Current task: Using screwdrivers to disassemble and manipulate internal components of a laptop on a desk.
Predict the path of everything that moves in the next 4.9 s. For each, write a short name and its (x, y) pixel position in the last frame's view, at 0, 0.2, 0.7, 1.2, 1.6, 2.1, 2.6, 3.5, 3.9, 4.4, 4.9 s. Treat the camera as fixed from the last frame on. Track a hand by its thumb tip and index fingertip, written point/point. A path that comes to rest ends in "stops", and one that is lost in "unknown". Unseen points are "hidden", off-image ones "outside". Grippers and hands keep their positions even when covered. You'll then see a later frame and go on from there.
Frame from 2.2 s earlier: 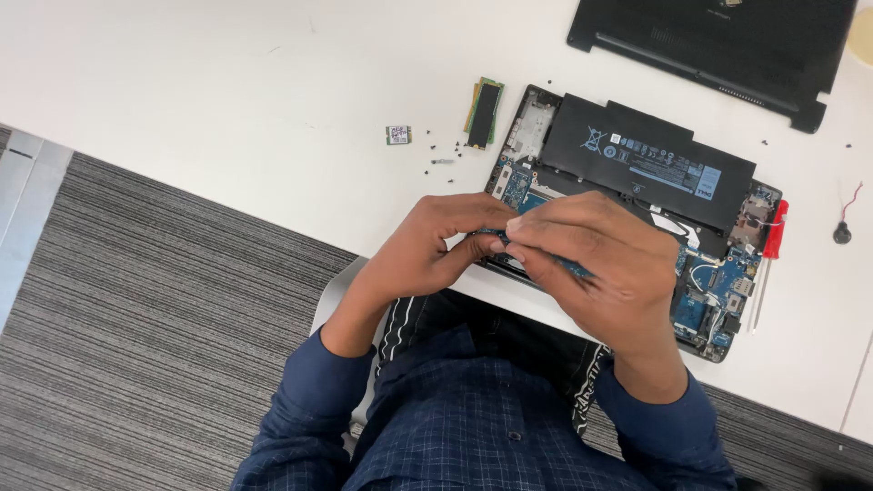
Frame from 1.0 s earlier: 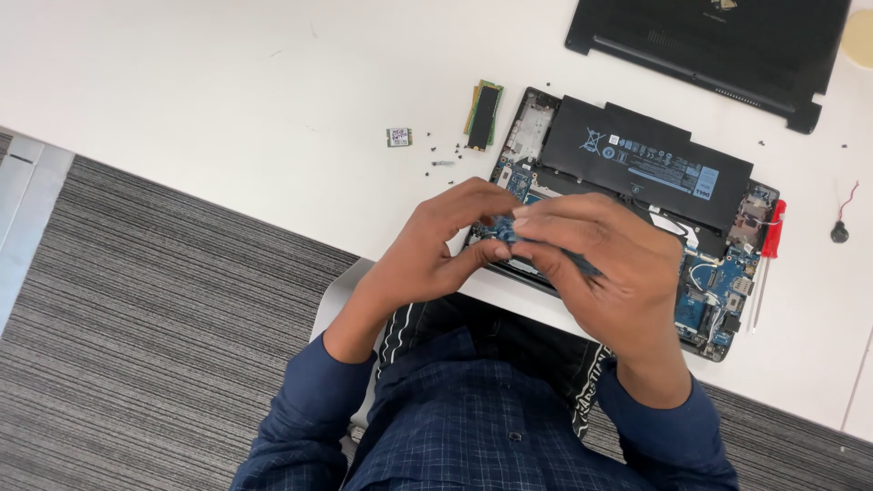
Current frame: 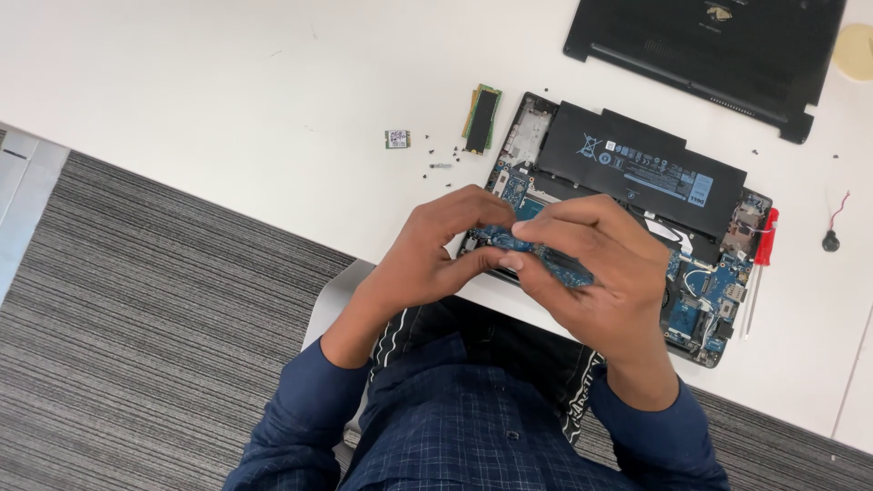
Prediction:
blue-handled screwdriver: (516, 243) (516, 238) (514, 244) (513, 244) (516, 233) (530, 233) (566, 226) (526, 217) (525, 218) (524, 219) (495, 227)
left hand: (511, 260)/(512, 225) (508, 249)/(510, 222) (502, 255)/(501, 228) (504, 252)/(499, 223) (480, 239)/(490, 222) (482, 238)/(475, 231) (484, 226)/(473, 215) (482, 224)/(496, 193) (502, 230)/(518, 207) (502, 230)/(515, 206) (480, 234)/(483, 221)
right hand: (505, 255)/(523, 226) (509, 245)/(512, 218) (515, 243)/(511, 222) (503, 251)/(506, 226) (517, 237)/(526, 213) (536, 237)/(551, 220) (600, 231)/(628, 214) (533, 220)/(550, 203) (536, 220)/(550, 202) (523, 226)/(542, 199) (493, 228)/(495, 207)

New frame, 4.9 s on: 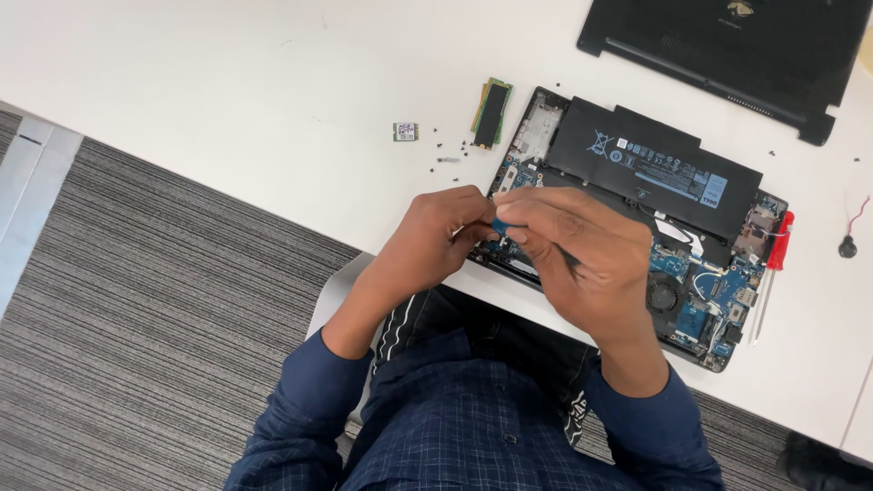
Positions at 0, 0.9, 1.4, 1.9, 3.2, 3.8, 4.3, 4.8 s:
blue-handled screwdriver: (503, 226) (510, 230) (520, 224) (500, 234) (519, 242) (521, 231) stops
left hand: (488, 233)/(491, 219) (506, 240)/(525, 216) (514, 241)/(530, 207) (518, 245)/(511, 225) (523, 249)/(497, 226) (527, 248)/(520, 217) (527, 245)/(507, 215) (478, 225)/(491, 215)
right hand: (501, 228)/(504, 207) (501, 245)/(517, 219) (521, 225)/(531, 207) (508, 234)/(508, 218) (510, 251)/(516, 223) (520, 237)/(533, 213) (514, 242)/(522, 205) (525, 227)/(523, 200)

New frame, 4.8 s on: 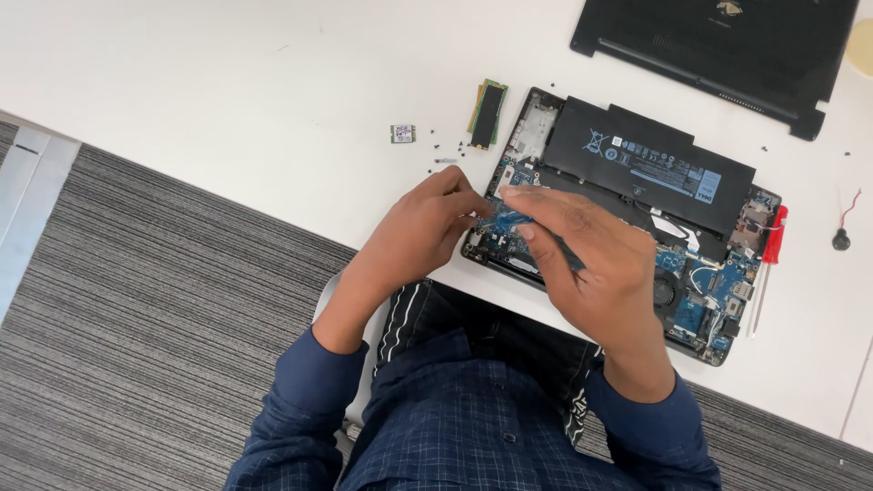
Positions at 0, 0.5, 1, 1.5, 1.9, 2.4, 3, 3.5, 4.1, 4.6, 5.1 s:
blue-handled screwdriver: (516, 222) (502, 228) (517, 227) (550, 224) (569, 223) (577, 217) (575, 218) (550, 207) stops
left hand: (473, 223)/(486, 213) (469, 226)/(477, 224) (461, 229)/(472, 227) (471, 222)/(474, 216) (484, 228)/(482, 229) (479, 229)/(477, 220) (448, 202)/(444, 193) (430, 198)/(429, 193) (439, 197)/(428, 197) (425, 188)/(423, 176) (431, 208)/(437, 196)
right hand: (519, 222)/(516, 195) (501, 244)/(503, 218) (507, 243)/(518, 219) (556, 229)/(575, 219) (577, 231)/(603, 215) (590, 224)/(614, 212) (594, 223)/(619, 207) (574, 209)/(590, 189) (564, 210)/(577, 194) stops

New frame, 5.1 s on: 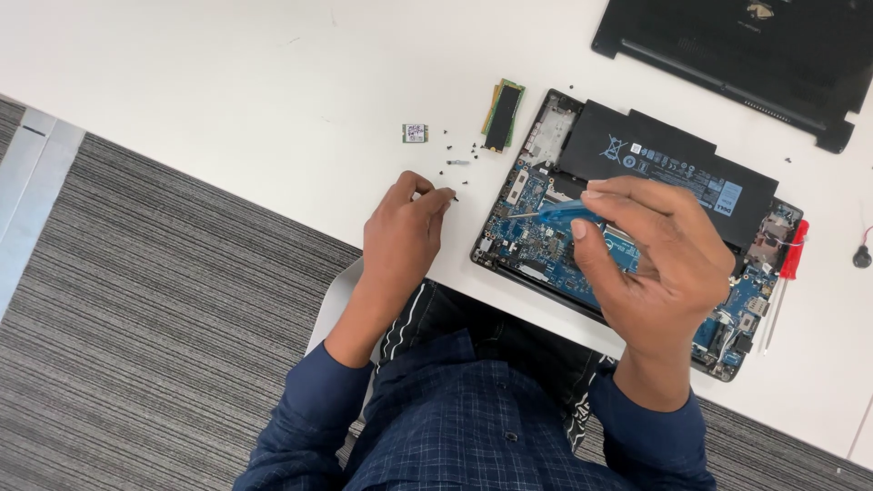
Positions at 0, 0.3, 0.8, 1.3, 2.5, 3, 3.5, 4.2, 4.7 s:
left hand: (443, 205)/(450, 194) (442, 201)/(445, 190) (453, 189)/(439, 186) (435, 192)/(434, 183) (431, 192)/(438, 166) (441, 199)/(444, 180) (435, 202)/(436, 183) (528, 217)/(543, 190) (524, 215)/(538, 191)
right hand: (577, 214)/(595, 198) (577, 213)/(595, 198) (578, 216)/(594, 200) (578, 213)/(597, 198) (586, 210)/(602, 193) (588, 206)/(602, 193) (589, 205)/(607, 185) (568, 202)/(583, 181) (566, 204)/(580, 184)

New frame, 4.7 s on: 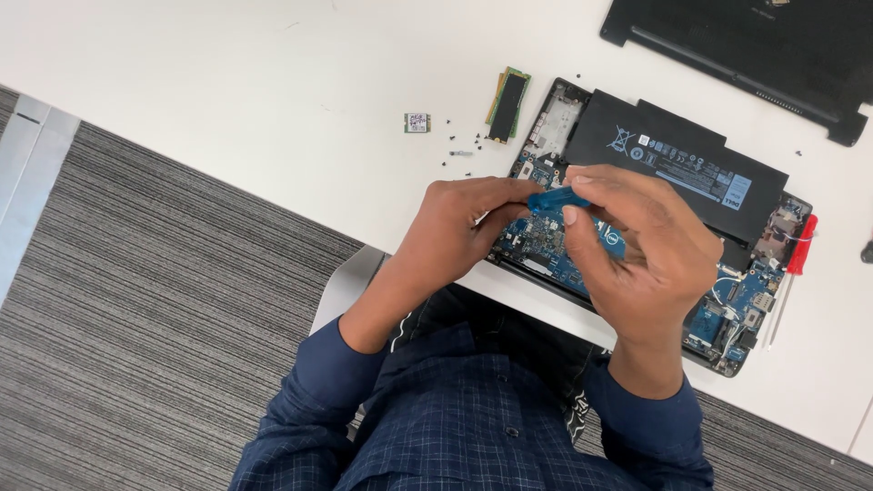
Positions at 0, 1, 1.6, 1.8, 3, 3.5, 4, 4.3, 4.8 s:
blue-handled screwdriver: (551, 200) (549, 203) (523, 208) (524, 209) (527, 214) (520, 218) (521, 222) (537, 221) (537, 209)
left hand: (526, 211)/(539, 186) (523, 213)/(537, 190) (508, 215)/(526, 191) (508, 213)/(527, 192) (545, 232)/(543, 195) (537, 220)/(510, 202) (544, 222)/(515, 206) (539, 233)/(538, 209) (533, 230)/(540, 198)
right hand: (568, 201)/(583, 180) (563, 204)/(578, 182) (526, 213)/(538, 195) (520, 218)/(541, 194) (539, 211)/(528, 183) (523, 225)/(525, 199) (521, 230)/(529, 211) (528, 226)/(539, 202) (554, 212)/(554, 193)

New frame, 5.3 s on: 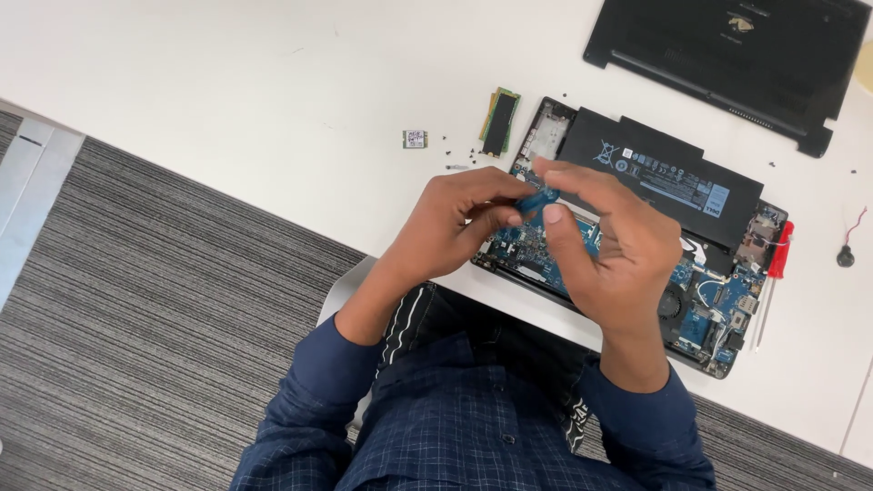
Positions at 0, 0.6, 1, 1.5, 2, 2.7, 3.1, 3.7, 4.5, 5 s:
blue-handled screwdriver: (536, 200) (540, 198) (548, 194) (568, 200) (634, 196) (660, 208) (661, 208) (658, 211) (697, 228) (663, 245)
left hand: (519, 218)/(533, 195) (524, 216)/(532, 193) (538, 220)/(526, 195) (528, 221)/(525, 208) (487, 225)/(491, 216) (491, 219)/(487, 212) (457, 192)/(450, 184) (439, 187)/(433, 184) (489, 235)/(499, 224) (499, 241)/(515, 222)
right hand: (546, 204)/(554, 177) (540, 203)/(563, 175) (545, 198)/(570, 161) (532, 209)/(556, 168) (651, 180)/(725, 146) (687, 201)/(760, 172) (682, 197)/(758, 170) (682, 192)/(746, 175) (658, 199)/(675, 194) (643, 236)/(642, 200)

